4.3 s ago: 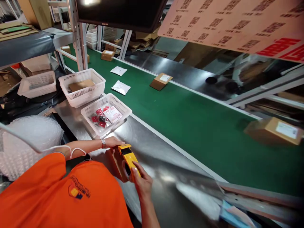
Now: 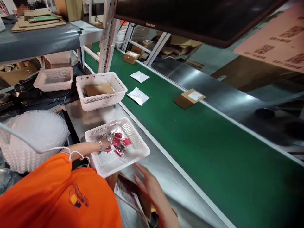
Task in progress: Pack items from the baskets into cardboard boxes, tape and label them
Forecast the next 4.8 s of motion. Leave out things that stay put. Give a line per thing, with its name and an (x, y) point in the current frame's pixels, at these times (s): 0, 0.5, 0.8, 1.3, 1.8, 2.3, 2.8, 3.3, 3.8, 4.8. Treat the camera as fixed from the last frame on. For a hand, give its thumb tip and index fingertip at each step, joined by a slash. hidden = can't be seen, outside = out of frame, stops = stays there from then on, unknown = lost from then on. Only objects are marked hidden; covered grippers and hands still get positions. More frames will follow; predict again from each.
small cardboard box: (133, 198) (133, 198) (133, 198) (133, 198) (133, 198) (135, 202) (131, 193) (124, 189) (125, 185) (129, 179)
bunch of red packets: (121, 143) (121, 146) (121, 147) (134, 146) (130, 193) (132, 201) (129, 199) (122, 188) (125, 184) (132, 181)
small red packets: (109, 147) (109, 146) (109, 144) (108, 139) (136, 174) (140, 203) (138, 198) (128, 196) (132, 188) (132, 188)

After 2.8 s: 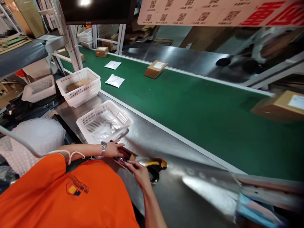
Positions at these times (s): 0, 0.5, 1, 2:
small cardboard box: (124, 158) (118, 156) (119, 154) (121, 148)
bunch of red packets: (123, 162) (117, 157) (119, 154) (123, 148)
small red packets: (123, 153) (112, 151) (112, 142) (112, 142)
left hand: (117, 155)/(121, 159) (109, 153)/(111, 147) (111, 158)/(116, 141) (112, 147)/(113, 140)
right hand: (126, 162)/(126, 163) (116, 169)/(117, 156) (117, 161)/(116, 154) (119, 152)/(134, 145)

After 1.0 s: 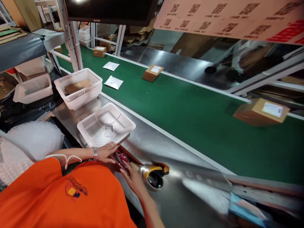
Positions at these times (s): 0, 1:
small cardboard box: (123, 161) (125, 155)
bunch of red packets: (123, 161) (127, 155)
left hand: (115, 166)/(119, 147) (115, 153)/(115, 146)
right hand: (122, 169)/(120, 161) (124, 159)/(139, 151)

